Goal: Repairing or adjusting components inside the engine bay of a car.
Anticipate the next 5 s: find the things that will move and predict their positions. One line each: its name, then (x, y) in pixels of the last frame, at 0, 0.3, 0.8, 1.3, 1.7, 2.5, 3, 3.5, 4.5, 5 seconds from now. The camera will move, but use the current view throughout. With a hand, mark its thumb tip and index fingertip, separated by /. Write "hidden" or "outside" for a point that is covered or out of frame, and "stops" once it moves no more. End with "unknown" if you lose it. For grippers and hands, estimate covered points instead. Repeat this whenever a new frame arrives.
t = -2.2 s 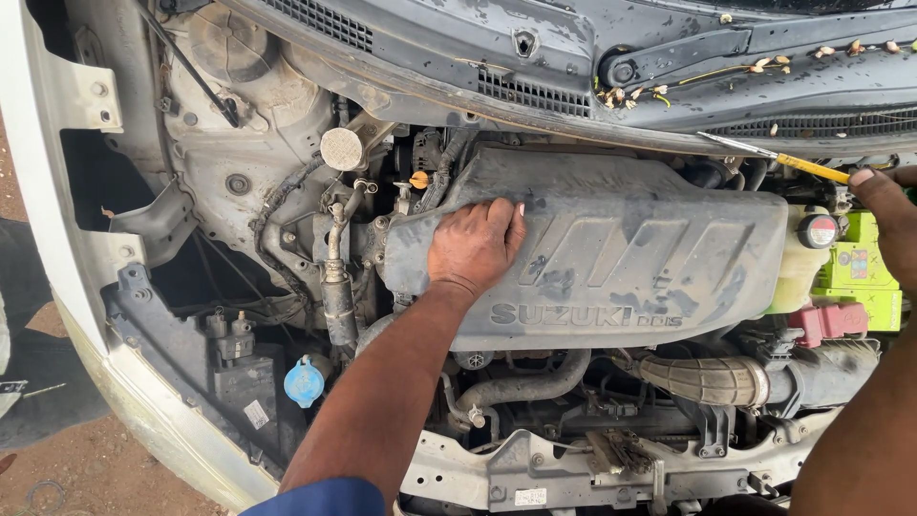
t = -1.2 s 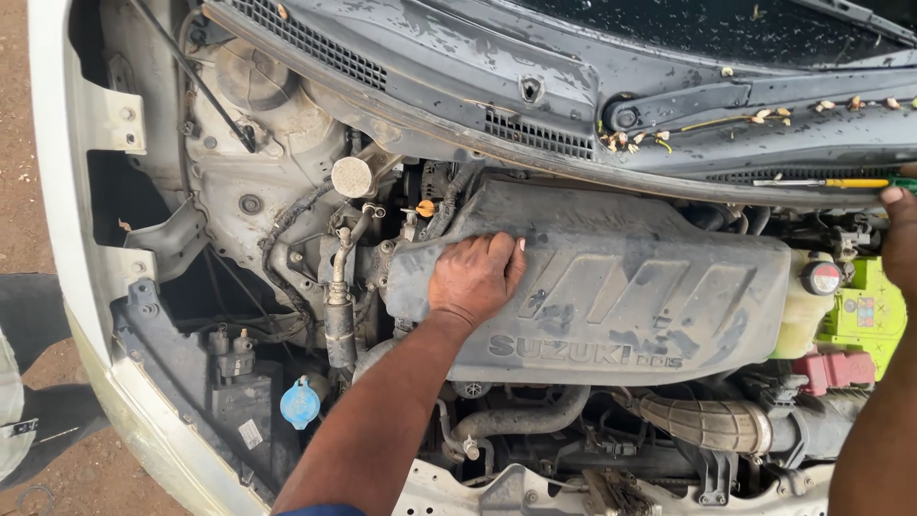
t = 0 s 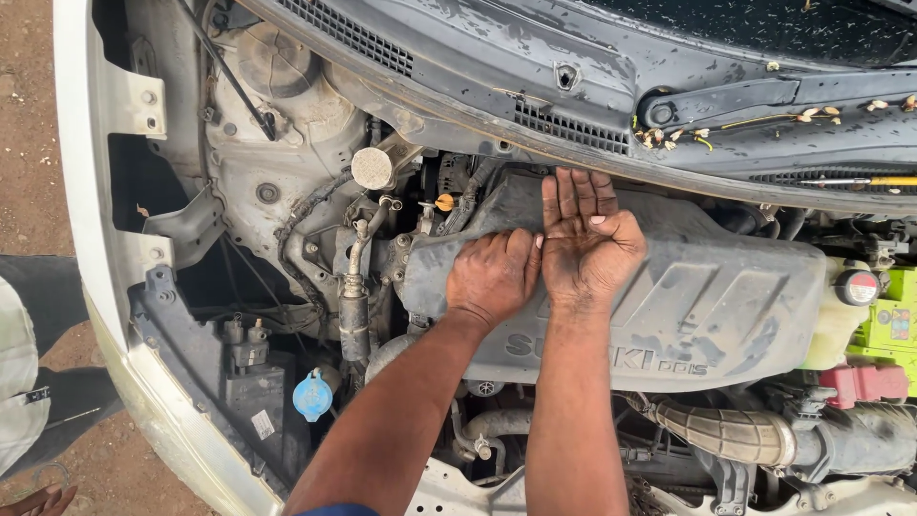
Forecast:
screwdriver with green handle and yellow sleeve: (896, 182) (896, 182) (896, 182) (896, 182) (896, 182) (896, 182) (896, 182) (891, 196) (737, 508) outside
left hand: (539, 241)/(521, 252) (537, 242)/(520, 252) (495, 135)/(497, 158) (502, 141)/(512, 172) (496, 144)/(506, 174) (491, 135)/(503, 168) (498, 154)/(507, 184) (599, 236)/(579, 250) (587, 232)/(561, 241) outside
right hand: (600, 217)/(593, 172) (598, 211)/(591, 167) (591, 214)/(591, 169) (585, 215)/(586, 161) (589, 209)/(564, 153) (600, 268)/(599, 243) outside outside outside outside

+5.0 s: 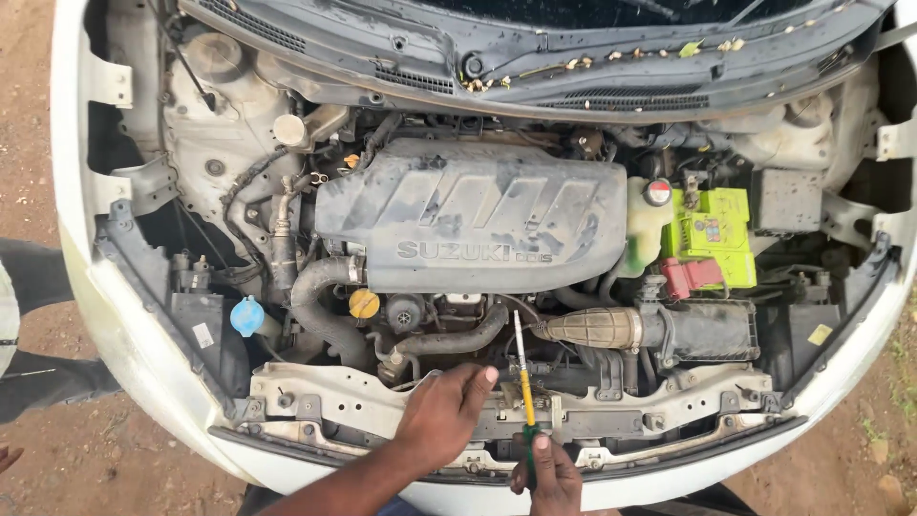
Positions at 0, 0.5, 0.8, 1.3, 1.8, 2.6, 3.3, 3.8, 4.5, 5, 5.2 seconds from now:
screwdriver with green handle and yellow sleeve: (527, 398) (507, 464) (495, 497) (624, 386) (677, 202) (669, 177) (662, 177) (662, 176) (667, 170) (667, 178) (673, 185)
left hand: (492, 371)/(482, 385) (498, 440)/(488, 440) (488, 470)/(481, 466) (522, 305)/(480, 263) (483, 236)/(487, 234) (482, 240)/(485, 237) stops
right hand: (543, 439)/(519, 441) (498, 500)/(497, 494) outside/(488, 502) (618, 421)/(612, 402) (673, 227)/(669, 211) (665, 198)/(662, 184) (657, 197)/(657, 183) (657, 197)/(656, 182) (664, 185)/(659, 179) (651, 205)/(672, 187) (660, 212)/(680, 189)

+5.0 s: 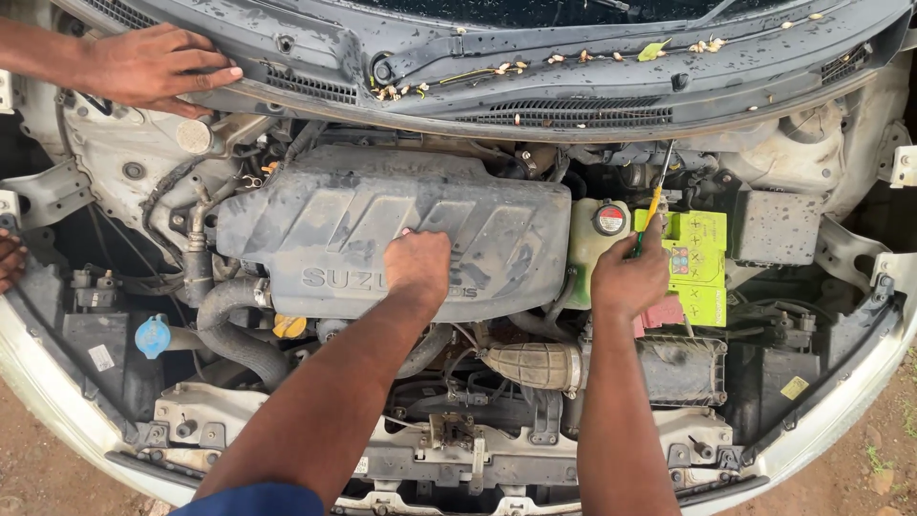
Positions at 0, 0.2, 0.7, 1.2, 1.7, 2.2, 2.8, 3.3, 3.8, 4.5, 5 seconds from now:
screwdriver with green handle and yellow sleeve: (653, 205) (659, 214) (668, 225) (690, 150) (697, 146) (709, 157) (695, 151) (680, 153) (703, 162) (661, 215) (650, 217)
left hand: (424, 269)/(431, 264) (422, 272)/(429, 266) (417, 272)/(426, 266) (414, 275)/(421, 265) (415, 268)/(422, 264) (412, 272)/(418, 269) (411, 270)/(416, 267) (408, 274)/(413, 271) (406, 274)/(412, 272) (422, 277)/(425, 269) (603, 168)/(621, 142)
right hand: (631, 237)/(660, 216) (642, 245)/(670, 220) (659, 244)/(653, 232) (641, 141)/(665, 129) (653, 136)/(666, 131) (673, 137)/(676, 133) (645, 145)/(662, 136) (645, 143)/(657, 135) (662, 145)/(671, 142) (651, 240)/(672, 222) (647, 240)/(655, 219)

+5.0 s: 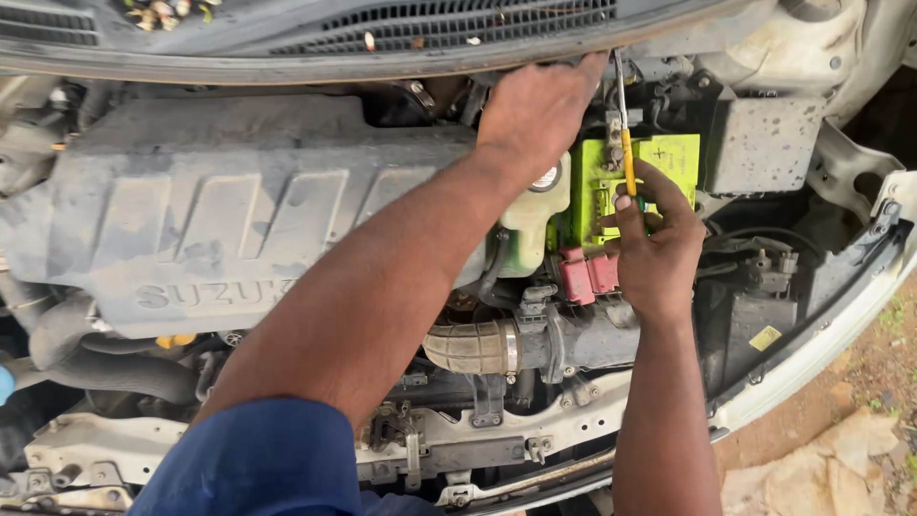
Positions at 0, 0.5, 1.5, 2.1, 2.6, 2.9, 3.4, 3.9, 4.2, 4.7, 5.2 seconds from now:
screwdriver with green handle and yellow sleeve: (629, 163) (630, 159) (593, 152) (530, 435) outside outside outside outside outside outside outside
left hand: (565, 90)/(590, 48) (572, 70)/(603, 37) (580, 89)/(587, 48) (466, 482)/(455, 457) outside outside outside outside outside outside outside
right hand: (624, 199)/(635, 164) (632, 200)/(642, 162) (591, 189)/(593, 157) (496, 460)/(500, 441) outside outside outside outside outside outside outside

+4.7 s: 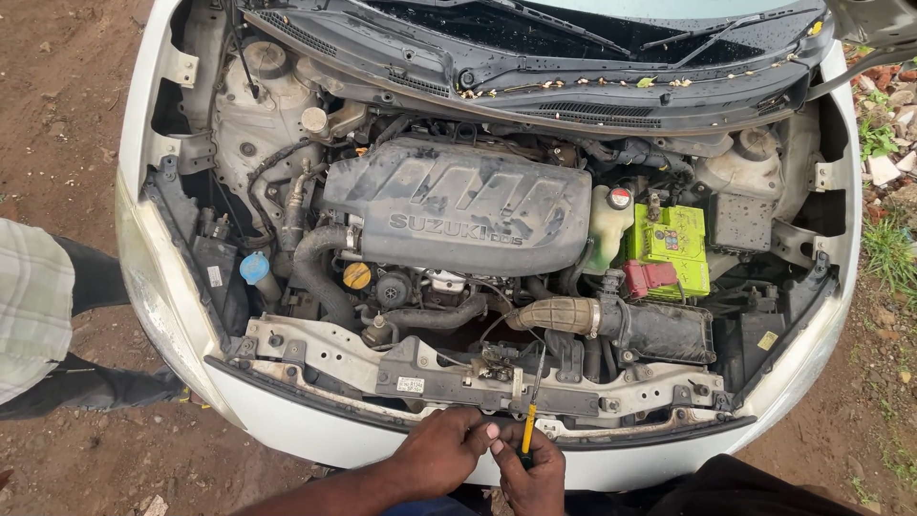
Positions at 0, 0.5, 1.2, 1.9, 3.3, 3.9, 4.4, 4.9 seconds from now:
screwdriver with green handle and yellow sleeve: (527, 430) (524, 437) (509, 440) (524, 426) (511, 413) (510, 412) (510, 412) (515, 401)
left hand: (494, 430)/(478, 449) (488, 411)/(480, 456) (485, 417)/(473, 456) (461, 402)/(455, 441) (434, 401)/(438, 428) (435, 416)/(436, 440) (426, 416)/(423, 425) (475, 447)/(461, 455)
right hand: (495, 442)/(498, 440) (491, 449)/(493, 445) (474, 464)/(478, 453) (487, 439)/(493, 433) (478, 435)/(482, 424) (478, 434)/(481, 424) (476, 430)/(479, 423) (508, 405)/(490, 397)

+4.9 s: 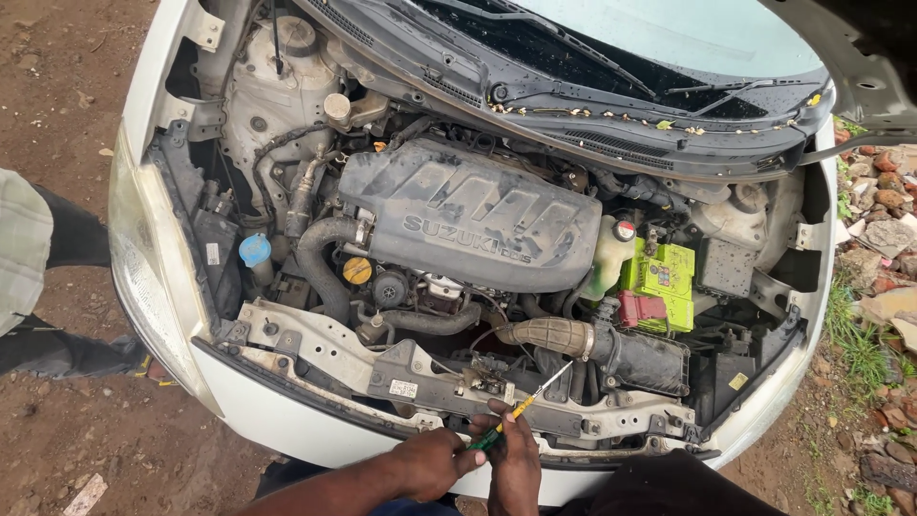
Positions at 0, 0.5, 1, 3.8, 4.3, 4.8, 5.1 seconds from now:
screwdriver with green handle and yellow sleeve: (517, 411) (518, 414) (514, 409) (451, 402) (427, 383) (421, 381) (419, 379)
left hand: (478, 455)/(459, 460) (486, 467)/(467, 455) (489, 460)/(471, 449) (444, 449)/(426, 457) (422, 430)/(406, 446) (418, 427)/(406, 437) (417, 425)/(406, 435)

